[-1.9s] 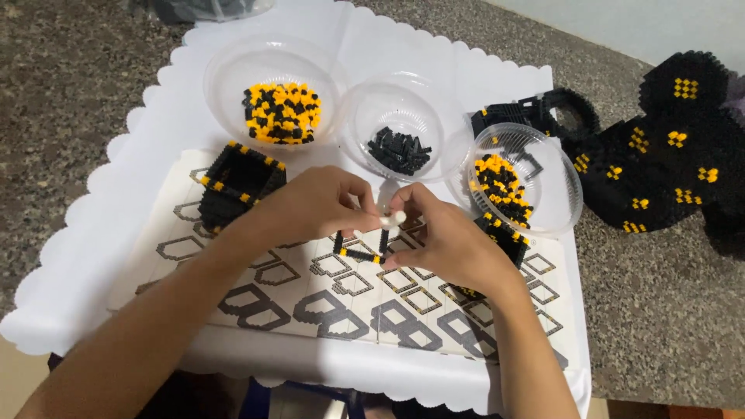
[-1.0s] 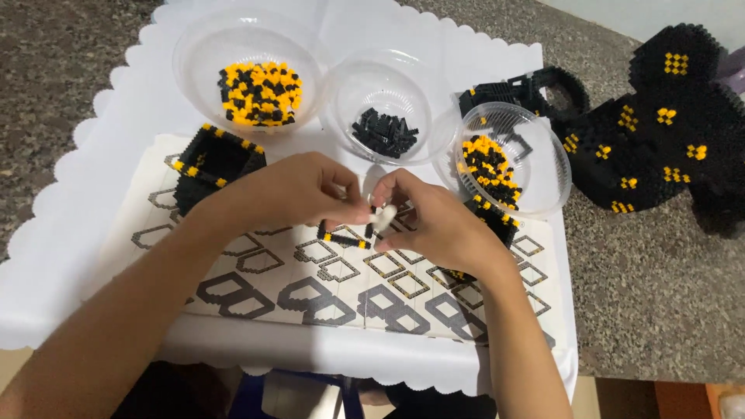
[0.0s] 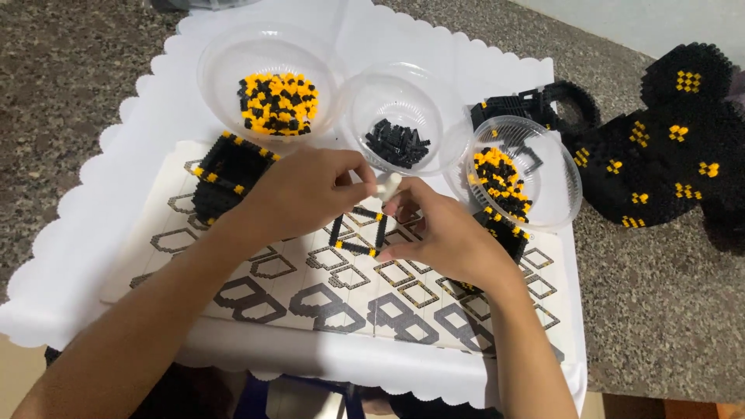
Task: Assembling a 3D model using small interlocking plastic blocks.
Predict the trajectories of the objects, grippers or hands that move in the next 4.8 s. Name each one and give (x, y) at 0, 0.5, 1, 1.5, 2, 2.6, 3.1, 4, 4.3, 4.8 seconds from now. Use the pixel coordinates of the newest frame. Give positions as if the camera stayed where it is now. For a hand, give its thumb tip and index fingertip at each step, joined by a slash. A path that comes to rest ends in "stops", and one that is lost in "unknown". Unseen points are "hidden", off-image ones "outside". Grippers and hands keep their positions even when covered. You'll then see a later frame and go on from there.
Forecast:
black and yellow square block frame: (359, 232) (357, 231) (356, 231) (379, 190) (379, 192) (381, 200) (404, 178) (409, 158) (409, 145) (415, 156)
small white plastic hammer: (385, 189) (370, 186) (376, 186) hidden hidden hidden hidden hidden (386, 188) hidden
left hand: (373, 184)/(367, 190) (352, 183)/(354, 178) (366, 187)/(362, 187) (380, 159)/(386, 163) (378, 161)/(386, 158) (383, 171)/(389, 166) (389, 193)/(391, 177) (385, 155)/(387, 163) (381, 146)/(386, 154) (388, 158)/(390, 161)
right hand: (387, 259)/(391, 205) (382, 229)/(386, 181) (394, 223)/(386, 179) (424, 179)/(427, 153) (421, 176)/(418, 158) (418, 184)/(422, 165) (441, 164)/(446, 154) (447, 158)/(452, 149) (528, 130)/(534, 125) (498, 192)/(492, 167)

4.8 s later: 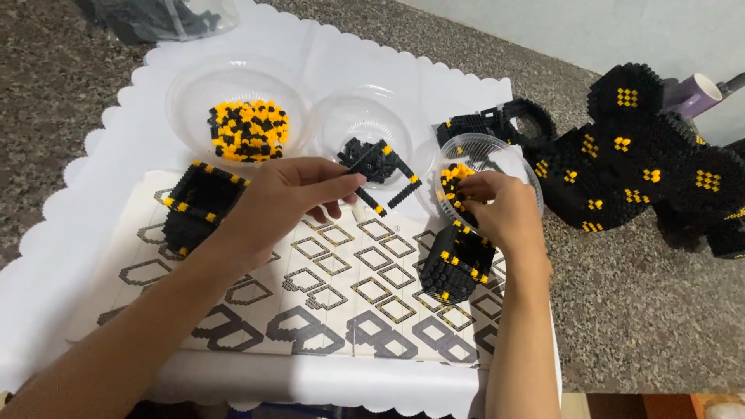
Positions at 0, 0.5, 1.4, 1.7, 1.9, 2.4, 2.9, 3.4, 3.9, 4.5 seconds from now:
black and yellow square block frame: (382, 179) (381, 179) (383, 182) (408, 167) (400, 171) (402, 167) (396, 181) (388, 172) stops
left hand: (356, 183)/(360, 184) (354, 181)/(358, 183) (352, 182)/(354, 138) (381, 215)/(375, 195) (373, 205)/(363, 201) (358, 187)/(358, 185) (359, 190)/(367, 190) (353, 189)/(360, 184) (357, 197)/(360, 206) (357, 200)/(357, 199)
right hand: (466, 207)/(460, 184) (469, 181)/(473, 168) (370, 220)/(363, 201) (387, 200)/(378, 184) (377, 201)/(368, 191) (392, 189)/(365, 186) (377, 200)/(370, 185) (377, 209)/(380, 171) stops

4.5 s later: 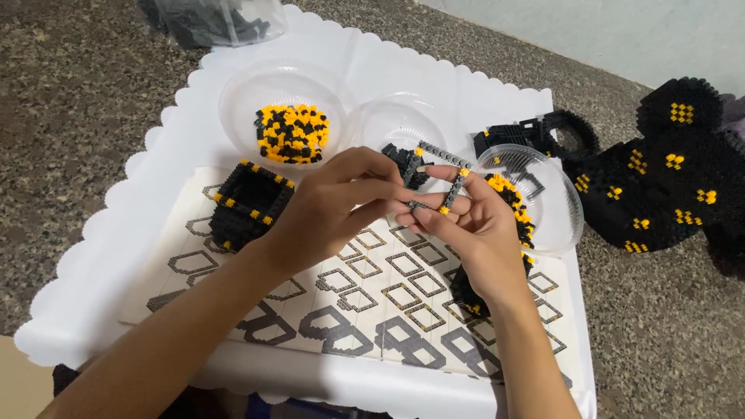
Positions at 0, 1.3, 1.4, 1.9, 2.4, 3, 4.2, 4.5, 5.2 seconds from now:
black and yellow square block frame: (435, 179) (439, 175) (439, 176) (436, 188) (434, 188) (414, 227) (394, 242) stops
left hand: (400, 202)/(401, 201) (393, 198)/(401, 179) (398, 207)/(403, 184) (403, 213)/(400, 201) (399, 209)/(396, 201) (391, 215)/(401, 205) (349, 245)/(366, 231) (334, 276)/(363, 234) (327, 277)/(359, 239)
right hand: (419, 218)/(423, 174) (428, 213)/(432, 170) (427, 213)/(432, 170) (422, 216)/(430, 174) (418, 216)/(426, 173) (414, 243)/(409, 204) (397, 262)/(397, 212) (396, 264)/(400, 210) (391, 263)/(398, 209)

